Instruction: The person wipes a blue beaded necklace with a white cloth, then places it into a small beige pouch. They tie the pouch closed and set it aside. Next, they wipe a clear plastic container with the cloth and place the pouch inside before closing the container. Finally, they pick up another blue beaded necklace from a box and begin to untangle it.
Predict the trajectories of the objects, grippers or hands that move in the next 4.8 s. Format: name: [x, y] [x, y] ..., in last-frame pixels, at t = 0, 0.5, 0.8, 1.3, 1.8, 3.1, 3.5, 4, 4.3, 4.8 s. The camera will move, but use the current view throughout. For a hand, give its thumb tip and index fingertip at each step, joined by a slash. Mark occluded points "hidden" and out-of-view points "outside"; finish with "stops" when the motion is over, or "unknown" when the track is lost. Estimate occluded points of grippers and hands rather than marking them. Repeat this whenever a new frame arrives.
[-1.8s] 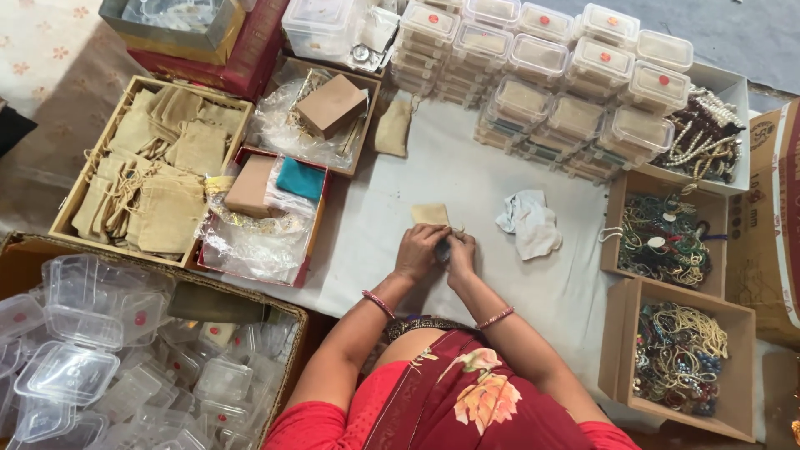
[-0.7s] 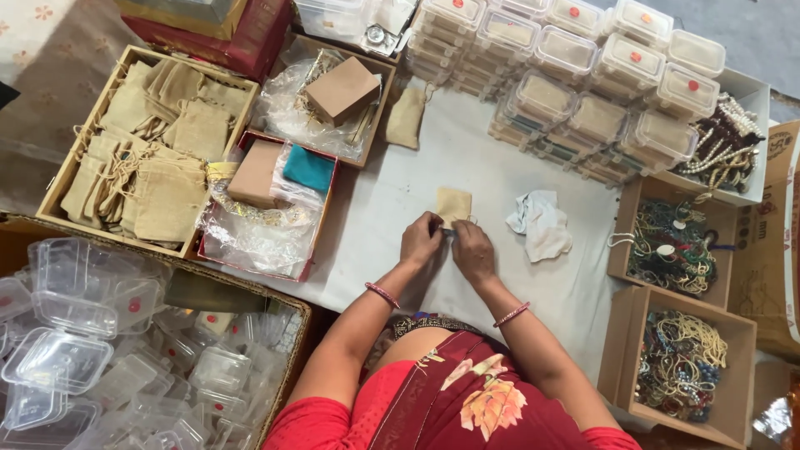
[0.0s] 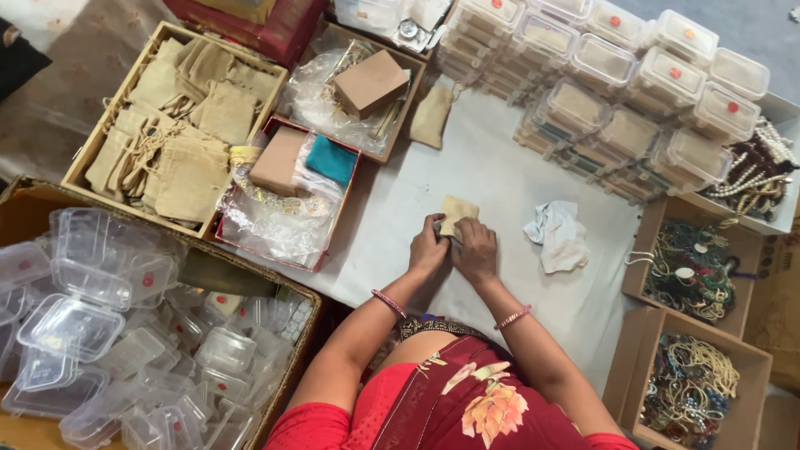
small beige drawstring pouch: [459, 215] [450, 221] [437, 241] [428, 280] [438, 281] [419, 269] [427, 253] [442, 250] [446, 254] [436, 260]
left hand: [445, 239]/[440, 217] [437, 232]/[436, 219] [436, 244]/[432, 237] [431, 240]/[432, 238] [455, 245]/[451, 237] [445, 269]/[448, 264] [431, 266]/[433, 261] [437, 256]/[440, 245] [437, 249]/[444, 233] [437, 250]/[441, 238]
right hand: [457, 240]/[459, 225] [446, 239]/[448, 228] [444, 242]/[445, 232] [456, 246]/[468, 230] [466, 252]/[471, 230] [474, 273]/[478, 266] [449, 255]/[449, 251] [448, 260]/[448, 254] [455, 244]/[455, 236] [452, 250]/[453, 227]

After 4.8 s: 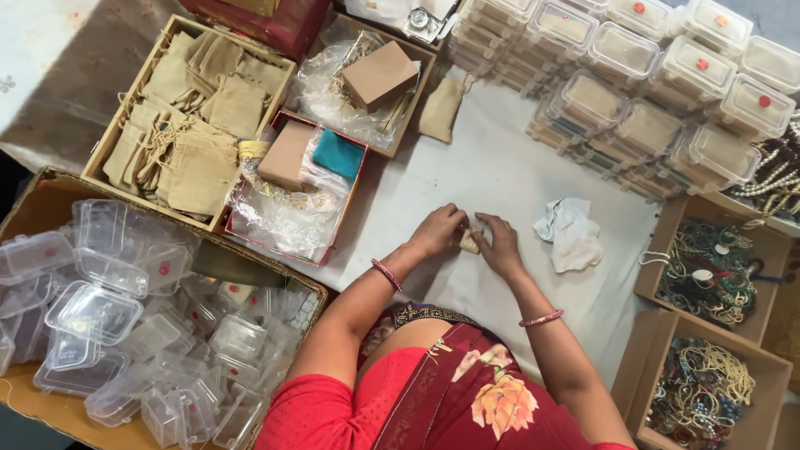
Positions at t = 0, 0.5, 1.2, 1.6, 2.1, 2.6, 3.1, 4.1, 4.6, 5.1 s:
small beige drawstring pouch: [470, 240] [454, 244] [480, 241] [476, 242] [469, 248] [589, 222] [606, 228] [631, 223] stops
white cloth: [570, 235] [570, 235] [570, 235] [570, 235] [570, 235] [570, 235] [570, 235] [485, 204] [486, 193] [494, 200]
clear plastic container with red sticker: hidden hidden hidden [204, 382] [208, 382] [295, 200] [482, 201] [472, 190] [472, 188] [479, 185]
left hand: [459, 236]/[464, 224] [441, 249]/[443, 238] [225, 384]/[177, 398] [190, 377]/[179, 386] [210, 377]/[164, 372] [301, 212]/[267, 182] [477, 191]/[475, 162] [457, 217]/[460, 155] [460, 222]/[458, 152] [463, 217]/[466, 159]
right hand: [475, 236]/[477, 213] [460, 246]/[458, 234] [488, 239]/[482, 234] [484, 239]/[479, 233] [476, 246]/[471, 240] [593, 224]/[594, 216] [603, 241]/[608, 233] [469, 218]/[462, 200] [466, 211]/[465, 190] [474, 203]/[487, 184]

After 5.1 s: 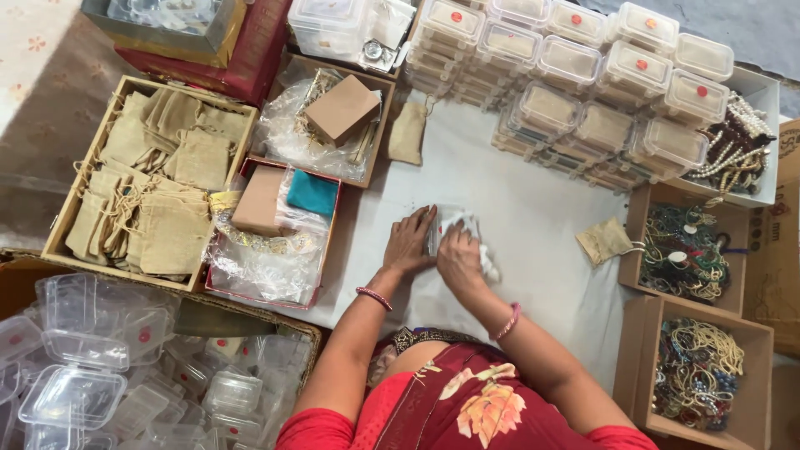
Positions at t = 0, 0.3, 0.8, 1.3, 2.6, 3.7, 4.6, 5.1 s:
white cloth: [468, 243] [464, 221] [453, 235] [476, 244] [448, 213] [466, 249] [458, 255] [491, 264]
clear plastic container with red sticker: [450, 228] [447, 231] [442, 233] [453, 251] [454, 248] [454, 232] [454, 234] [461, 234]
left hand: [439, 262]/[432, 206] [442, 261]/[430, 204] [437, 259]/[423, 202] [437, 273]/[446, 220] [450, 272]/[436, 225] [445, 270]/[437, 225] [446, 277]/[438, 227] [448, 276]/[437, 229]
right hand: [448, 246]/[457, 225] [445, 227]/[450, 206] [446, 263]/[447, 235] [480, 260]/[477, 244] [461, 229]/[444, 219] [447, 259]/[453, 248] [443, 275]/[435, 264] [459, 254]/[464, 253]

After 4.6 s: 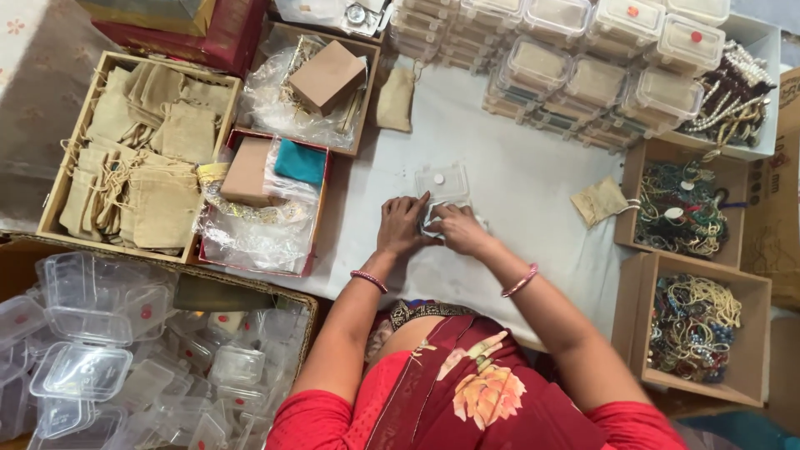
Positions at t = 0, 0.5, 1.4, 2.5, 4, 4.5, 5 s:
white cloth: [450, 221] [485, 230] [530, 248] [477, 219] [500, 188] [483, 188] [468, 191]
clear plastic container with red sticker: [445, 200] [453, 200] [503, 241] [454, 226] [466, 220] [455, 211] [449, 212]
left hand: [438, 243]/[428, 192] [441, 243]/[428, 195] [492, 270]/[487, 245] [436, 201]/[458, 201] [438, 204]/[441, 202] [418, 189]/[442, 189] [438, 200]/[438, 192]
right hand: [436, 242]/[427, 232] [452, 222]/[457, 220] [529, 262]/[521, 242] [426, 241]/[443, 204] [502, 188]/[502, 176] [463, 199]/[457, 178] [455, 217]/[455, 186]

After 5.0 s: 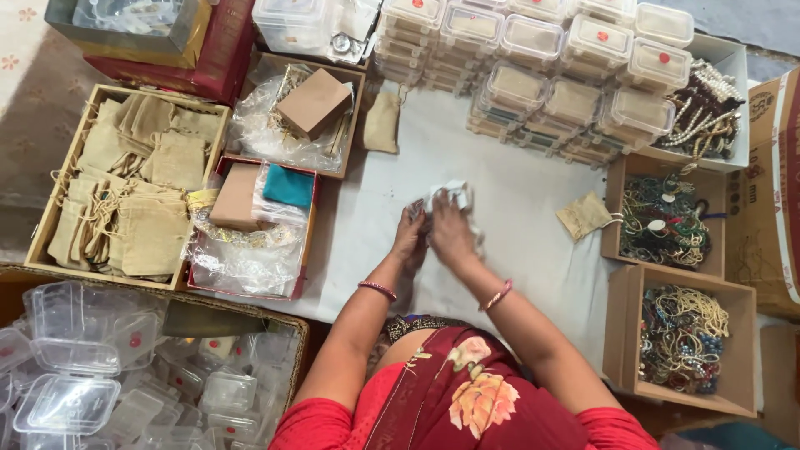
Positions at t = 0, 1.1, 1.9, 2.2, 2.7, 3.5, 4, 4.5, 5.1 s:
white cloth: [452, 201] [464, 246] [483, 251] [438, 225] [450, 196] [443, 194] [442, 196] [443, 197] [444, 228]
clear plastic container with red sticker: [435, 222] [452, 222] [454, 228] [448, 218] [436, 220] [438, 234] [436, 237] [435, 233] [446, 229]
left hand: [423, 211]/[424, 203] [426, 211]/[429, 203] [429, 215]/[432, 206] [426, 213]/[431, 205] [400, 202]/[428, 203] [393, 204]/[417, 207] [392, 204]/[421, 219] [394, 204]/[414, 209] [416, 209]/[428, 203]
right hand: [441, 227]/[439, 197] [445, 263]/[442, 243] [470, 266]/[467, 249] [436, 242]/[431, 232] [425, 219]/[434, 189] [416, 217]/[421, 187] [414, 217]/[421, 185] [415, 226]/[421, 192] [439, 260]/[427, 241]

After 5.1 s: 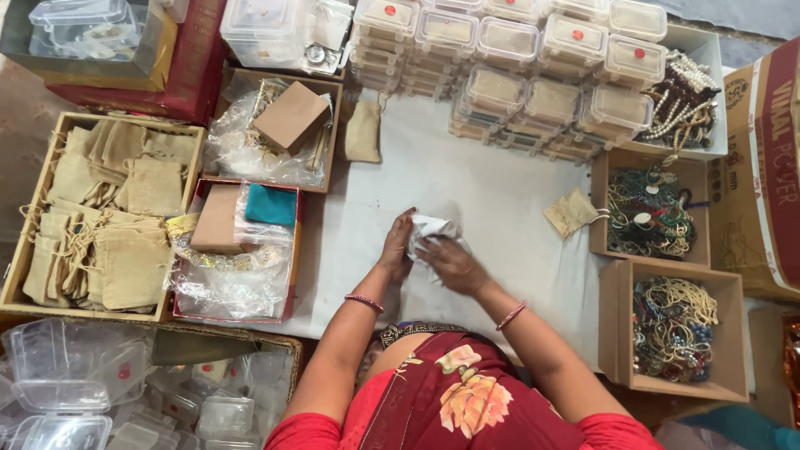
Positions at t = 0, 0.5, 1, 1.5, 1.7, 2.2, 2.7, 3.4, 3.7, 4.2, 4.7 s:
white cloth: [434, 234] [442, 241] [508, 209] [461, 228] [438, 231] [467, 248] [450, 200] [431, 202] [435, 201] [482, 220] [431, 222]
clear plastic container with red sticker: [436, 234] [439, 226] [451, 197] [430, 220] [429, 220] [431, 221] [432, 227] [438, 231] [438, 228] stops
left hand: [405, 216]/[416, 209] [414, 220]/[417, 211] [441, 213]/[441, 194] [434, 268]/[420, 217] [421, 261]/[415, 213] [427, 264]/[417, 219] [432, 259]/[407, 209] [430, 259]/[411, 215] [433, 259]/[412, 214] [433, 259]/[413, 215] [422, 259]/[410, 218]
right hand: [431, 266]/[418, 248] [430, 263]/[421, 249] [519, 211]/[516, 196] [444, 247]/[440, 240] [424, 257]/[416, 248] [434, 241]/[439, 238] [444, 211]/[445, 200] [440, 218]/[428, 214] [430, 217]/[417, 212] [444, 209]/[447, 208] [416, 244]/[414, 230]

